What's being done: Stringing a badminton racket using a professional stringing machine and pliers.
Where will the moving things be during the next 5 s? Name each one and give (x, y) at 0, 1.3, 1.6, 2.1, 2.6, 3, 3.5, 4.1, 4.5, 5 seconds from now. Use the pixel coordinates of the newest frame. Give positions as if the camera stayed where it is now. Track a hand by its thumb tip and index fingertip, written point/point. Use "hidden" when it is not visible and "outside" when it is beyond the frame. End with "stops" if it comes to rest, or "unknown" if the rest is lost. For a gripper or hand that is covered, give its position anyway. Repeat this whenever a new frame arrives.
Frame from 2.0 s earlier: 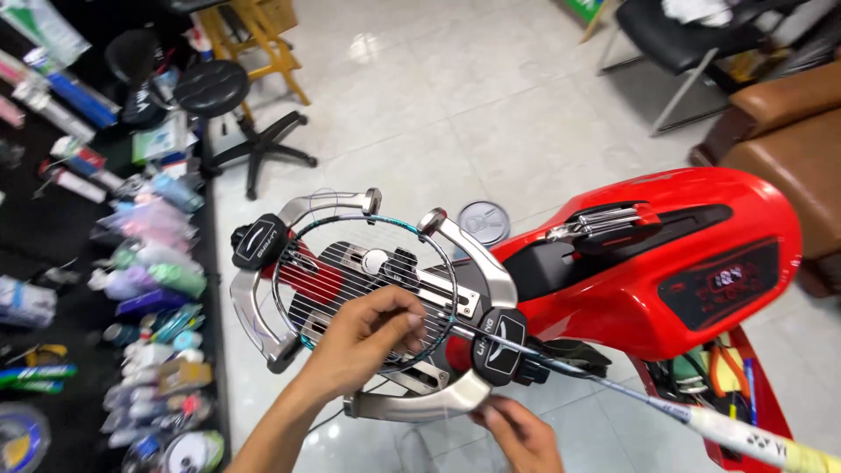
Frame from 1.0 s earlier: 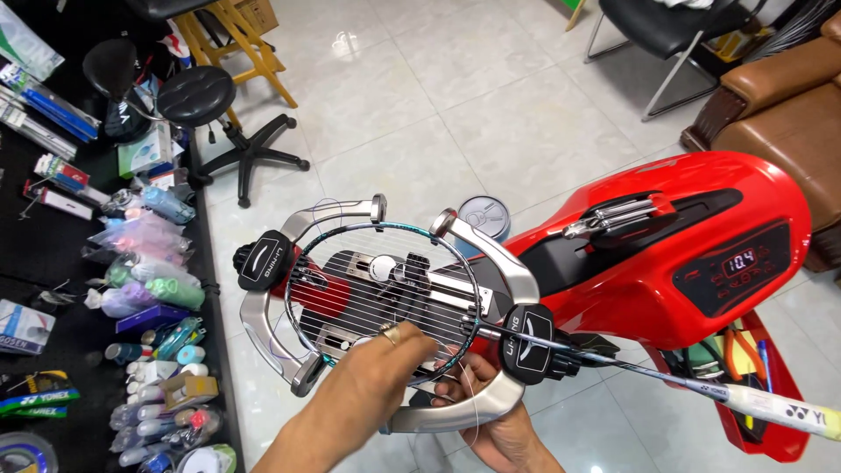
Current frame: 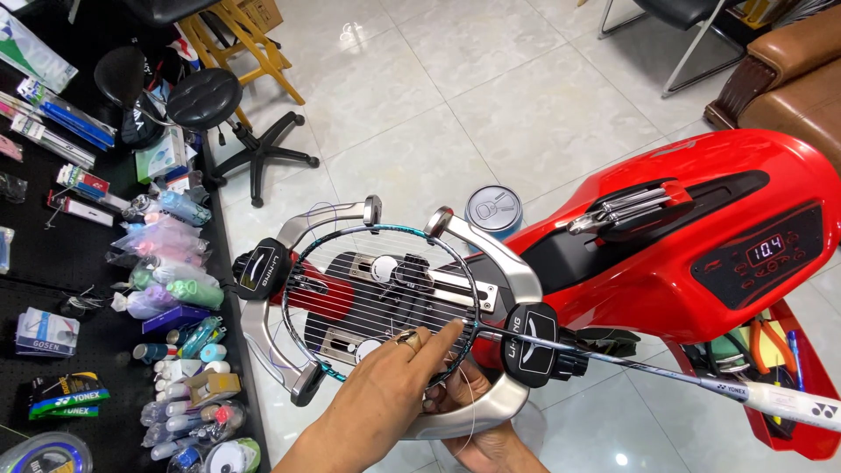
left hand: (421, 391)/(450, 327) (438, 365)/(441, 329) (447, 353)/(442, 350) (439, 353)/(434, 346) (439, 352)/(431, 347) (438, 356)/(432, 351) (446, 356)/(444, 348) (444, 360)/(453, 346) (460, 367)/(457, 356) (451, 332)/(454, 334)
right hand: (451, 371)/(444, 361) (467, 355)/(463, 337) (467, 353)/(462, 336) (461, 356)/(455, 343) (455, 359)/(450, 347) (450, 363)/(445, 351) (458, 365)/(450, 358) (459, 366)/(453, 365) (455, 366)/(455, 371) (456, 366)/(454, 362)

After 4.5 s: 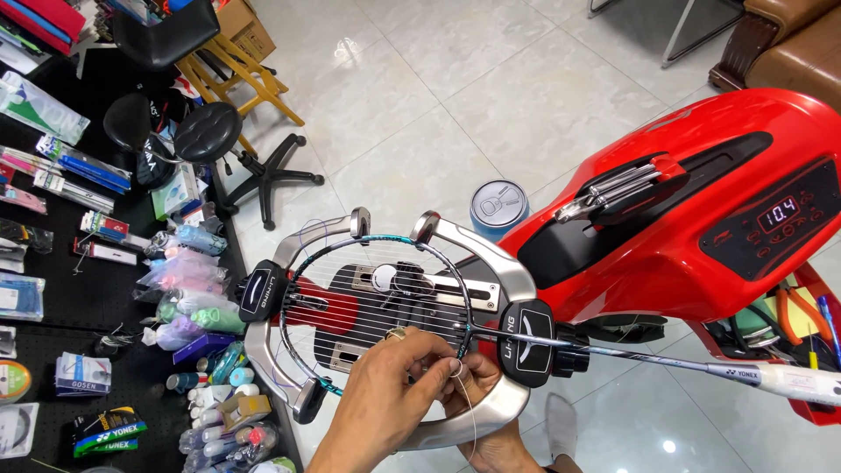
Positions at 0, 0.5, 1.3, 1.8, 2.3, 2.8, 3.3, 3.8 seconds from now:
left hand: (451, 368)/(449, 357) (439, 334)/(443, 335) (435, 338)/(447, 344) (417, 373)/(423, 358) (418, 391)/(433, 365) (436, 374)/(442, 343) (433, 379)/(436, 352) (439, 373)/(440, 360)
right hand: (456, 367)/(456, 372) (458, 366)/(456, 363) (458, 372)/(449, 371) (454, 373)/(445, 370) (452, 377)/(441, 367) (453, 371)/(441, 361) (459, 359)/(450, 347) (458, 366)/(447, 350)

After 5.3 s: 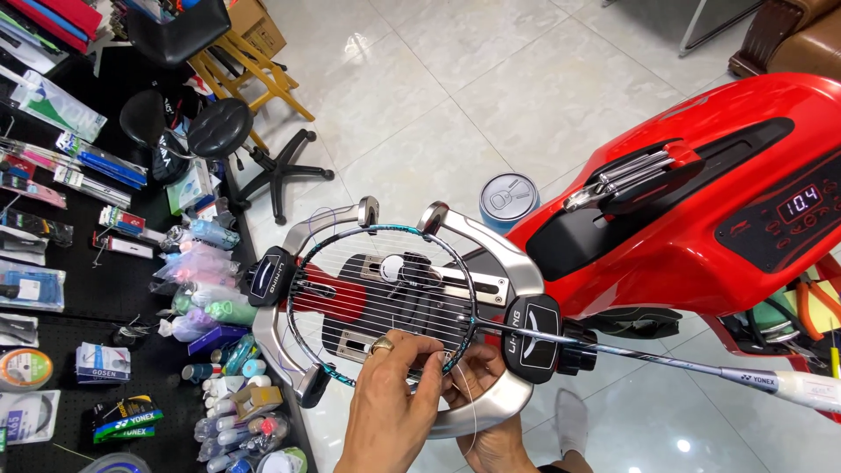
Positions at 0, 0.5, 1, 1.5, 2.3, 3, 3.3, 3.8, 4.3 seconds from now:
left hand: (435, 360)/(434, 348) (436, 361)/(435, 351) (432, 367)/(431, 354) (430, 370)/(431, 357) (432, 372)/(435, 362) (441, 382)/(451, 364) (445, 388)/(453, 366) (448, 383)/(451, 363) (451, 377)/(448, 362)
right hand: (462, 366)/(464, 353) (461, 367)/(458, 357) (456, 370)/(452, 360) (460, 370)/(457, 363) (464, 370)/(456, 365) (467, 363)/(458, 362) (464, 362)/(458, 360) (452, 357)/(455, 353) (554, 430)/(551, 414)

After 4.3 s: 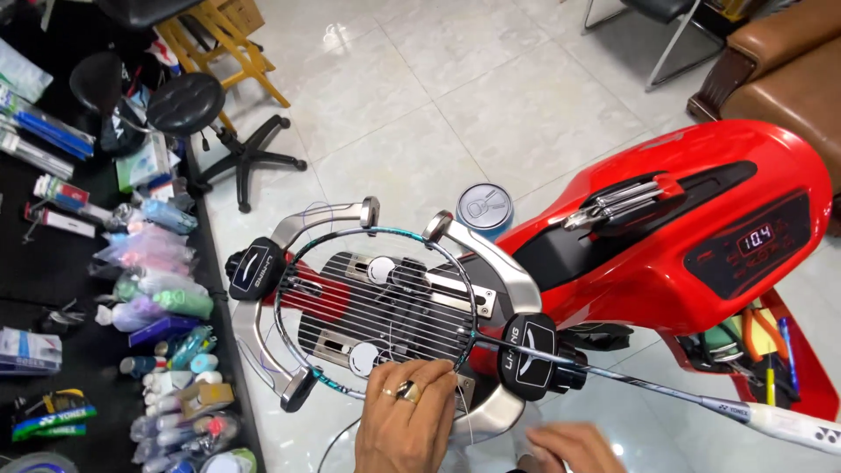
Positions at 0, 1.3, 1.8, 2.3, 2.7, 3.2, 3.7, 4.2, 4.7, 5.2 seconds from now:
white racket string end: (465, 410) (459, 385) (457, 369) (461, 369) (462, 367) (460, 373) (456, 390) (456, 392) (455, 391) (455, 374)
left hand: (450, 390)/(449, 375) (438, 376)/(437, 364) (434, 379)/(439, 369) (421, 380)/(432, 369) (432, 390)/(435, 366) (427, 382)/(432, 385) (444, 413)/(423, 409) (439, 412)/(424, 417) (440, 410)/(424, 410) (438, 415)/(439, 391)
right hand: (533, 445)/(531, 430) (476, 362)/(478, 360) (470, 359)/(481, 357) (485, 358)/(492, 359) (485, 362)/(490, 363) (482, 370)/(486, 367) (479, 386)/(483, 379) (476, 389)/(481, 384) (475, 384)/(479, 382) (467, 364)/(474, 365)

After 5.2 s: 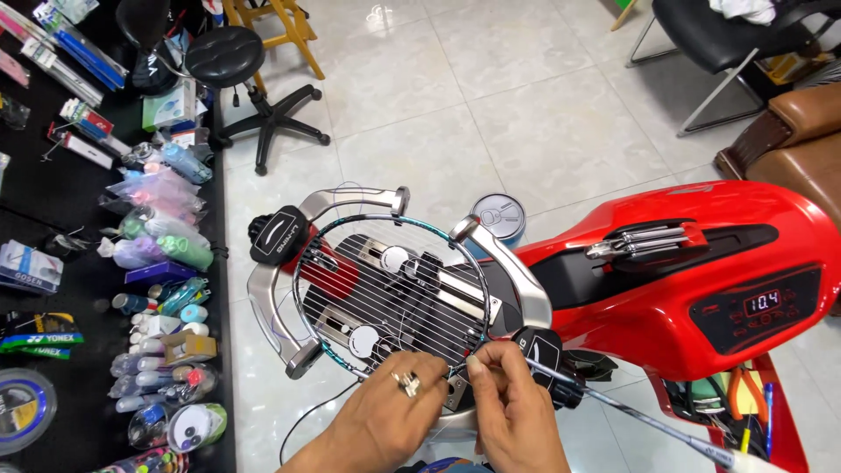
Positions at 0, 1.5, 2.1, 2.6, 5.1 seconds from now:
badminton racket on rotating mount: (392, 301) (399, 296) (401, 298) (399, 303) (372, 308)
left hand: (435, 406)/(441, 383) (449, 384)/(449, 358) (448, 366)/(446, 350) (450, 374)/(450, 365) (431, 392)/(428, 378)
right hand: (470, 363)/(475, 366) (487, 383)/(483, 375) (491, 382)/(485, 374) (491, 389)/(490, 380) outside

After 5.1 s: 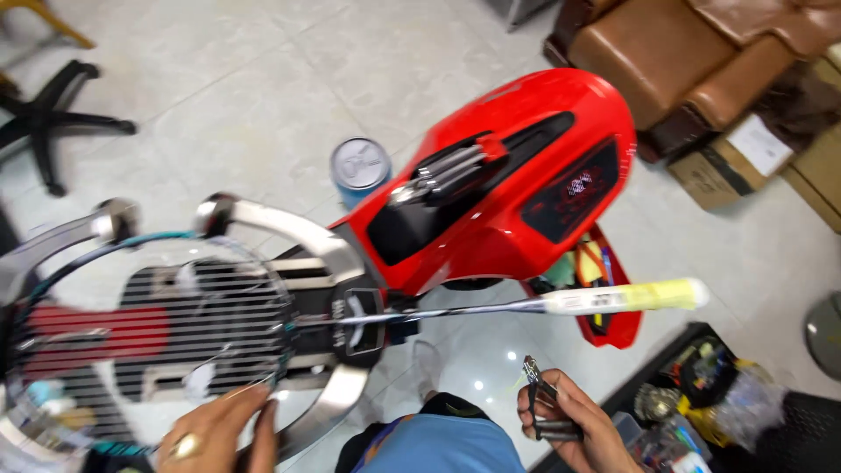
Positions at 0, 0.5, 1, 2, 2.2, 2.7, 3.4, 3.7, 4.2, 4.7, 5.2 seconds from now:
badminton racket on rotating mount: (151, 348) (157, 334) (157, 334) (165, 329) (165, 330) (168, 328) (164, 331) (169, 327) (169, 322) (175, 320) (170, 325)
white racket string end: hidden hidden (345, 378) (280, 396) (283, 395) (286, 388) (284, 392) (272, 384) (270, 361) (274, 354) (268, 354)
black-handled clamp pliers with yellow loop: (541, 398) (439, 432) (394, 436) (319, 366) (320, 364) (324, 359) (317, 357) (316, 364) (333, 352) (342, 344) (327, 353)
right hand: (561, 385)/(537, 386) (457, 426)/(450, 432) (402, 431)/(384, 409) (322, 382)/(329, 330) (325, 377)/(327, 327) (333, 371)/(330, 321) (308, 373)/(320, 319) (311, 384)/(322, 326) (323, 374)/(326, 319) (331, 366)/(332, 313) (326, 378)/(317, 320)

